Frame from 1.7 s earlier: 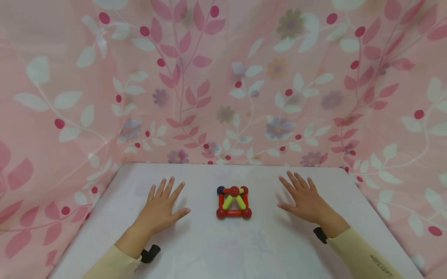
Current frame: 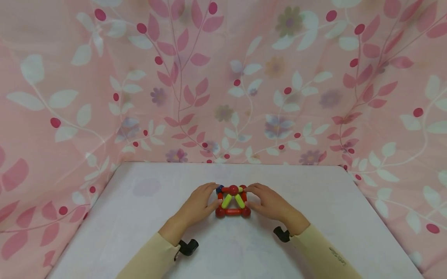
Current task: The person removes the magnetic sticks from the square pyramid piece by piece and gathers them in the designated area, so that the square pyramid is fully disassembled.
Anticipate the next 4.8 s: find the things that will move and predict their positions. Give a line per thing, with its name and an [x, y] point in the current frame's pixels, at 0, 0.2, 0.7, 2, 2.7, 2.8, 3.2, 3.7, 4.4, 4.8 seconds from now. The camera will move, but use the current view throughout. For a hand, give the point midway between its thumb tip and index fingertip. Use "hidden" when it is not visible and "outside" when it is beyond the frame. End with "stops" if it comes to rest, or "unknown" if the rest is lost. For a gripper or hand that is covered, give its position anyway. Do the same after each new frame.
left hand: [219, 195] [221, 194] [226, 192] [234, 189] stops
right hand: [243, 200] [242, 199] [238, 200] [235, 200] [236, 200] [236, 200] [237, 201] [238, 202] [241, 190] [236, 193]

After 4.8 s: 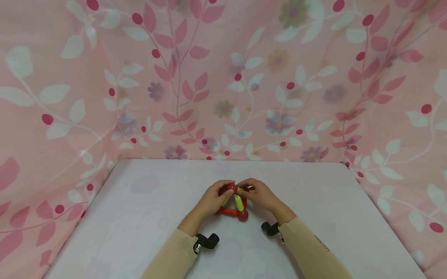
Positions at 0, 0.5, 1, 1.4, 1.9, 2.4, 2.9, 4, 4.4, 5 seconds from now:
yellow magnetic stick: [225, 201] hidden hidden hidden [222, 201] hidden hidden hidden hidden [220, 191]
yellow magnetic stick: [240, 191] [241, 192] [241, 193] [240, 191] [241, 191] [241, 193] [240, 195] [240, 200] [238, 204] [236, 207]

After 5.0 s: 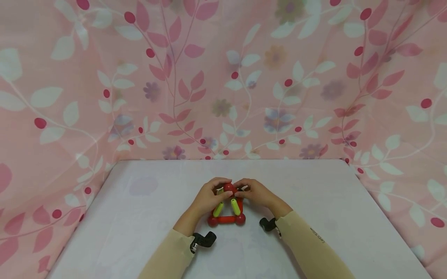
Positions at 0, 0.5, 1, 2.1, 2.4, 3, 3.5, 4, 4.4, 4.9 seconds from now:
magnetic pyramid frame with square base: [228, 208] [227, 208] [227, 209] [229, 211] [230, 213] [230, 216] [231, 215] stops
red magnetic ball: [228, 188] [229, 188] [228, 186] [224, 180] [225, 180] [226, 181] [228, 182] [229, 184] [222, 178] [217, 176]
yellow magnetic stick: [219, 191] [219, 191] hidden [225, 189] [227, 190] [228, 190] [231, 191] [232, 193] [234, 191] [236, 191]
red magnetic stick: [237, 191] [236, 190] [235, 191] [242, 196] [243, 200] [243, 206] [245, 208] [246, 211] stops
yellow magnetic stick: [235, 207] [235, 208] [235, 209] [234, 214] [232, 216] [230, 219] stops
left hand: [231, 187] [231, 186] [229, 184] [225, 180] [226, 180] [227, 181] [227, 181] [229, 183] [223, 178] [218, 175]
right hand: [231, 193] [232, 194] [233, 194] [240, 200] [241, 205] [239, 201] [231, 191] stops

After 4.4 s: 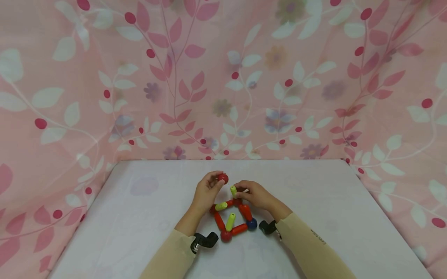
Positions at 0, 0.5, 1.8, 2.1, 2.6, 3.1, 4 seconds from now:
red magnetic ball: [223, 178] [217, 176] [221, 171] stops
left hand: [223, 178] [218, 175] [216, 170] [217, 173] [224, 184] [237, 184] [238, 187]
right hand: [231, 194] [233, 194] [238, 192] [238, 192] [239, 193] [241, 197] [240, 198]

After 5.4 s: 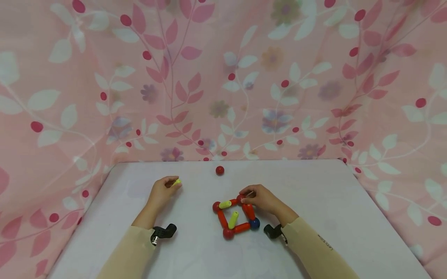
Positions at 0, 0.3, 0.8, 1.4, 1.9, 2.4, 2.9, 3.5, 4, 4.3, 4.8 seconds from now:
red magnetic stick: [250, 212] [250, 212] [250, 212] [250, 212] [250, 212] [250, 212] [251, 211] [247, 210] [244, 208] [234, 196] [210, 193]
left hand: [177, 182] [177, 186] [176, 186] [189, 185] [221, 196] [239, 198] [248, 208] [246, 210] [243, 204] [231, 194] [206, 191]
right hand: [239, 199] [239, 199] [239, 200] [241, 198] [253, 209] [255, 221] [252, 223] [251, 219] stops

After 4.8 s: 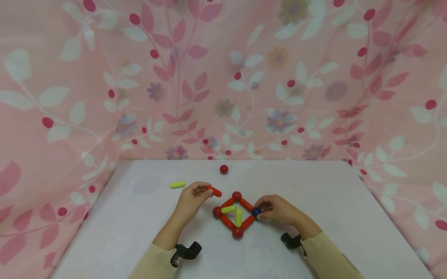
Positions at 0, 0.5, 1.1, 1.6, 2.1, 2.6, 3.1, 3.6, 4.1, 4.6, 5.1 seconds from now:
red magnetic stick: [214, 191] [185, 191] [174, 195] [175, 195] [175, 195] [176, 194] [176, 194] [176, 194] [176, 194] [176, 194] hidden
yellow magnetic stick: [238, 218] [240, 218] [242, 215] [243, 211] [244, 208] [244, 207] [244, 208] [244, 208] [243, 208] [226, 196] [192, 197]
left hand: [210, 189] [181, 190] [168, 196] [167, 195] [191, 190] [228, 199] [242, 200] [242, 206] [242, 207] [223, 191] [192, 192]
right hand: [255, 215] [255, 214] [255, 209] [254, 202] [252, 197] [253, 198] [249, 217] [248, 219] [247, 220] [249, 220] [251, 219]

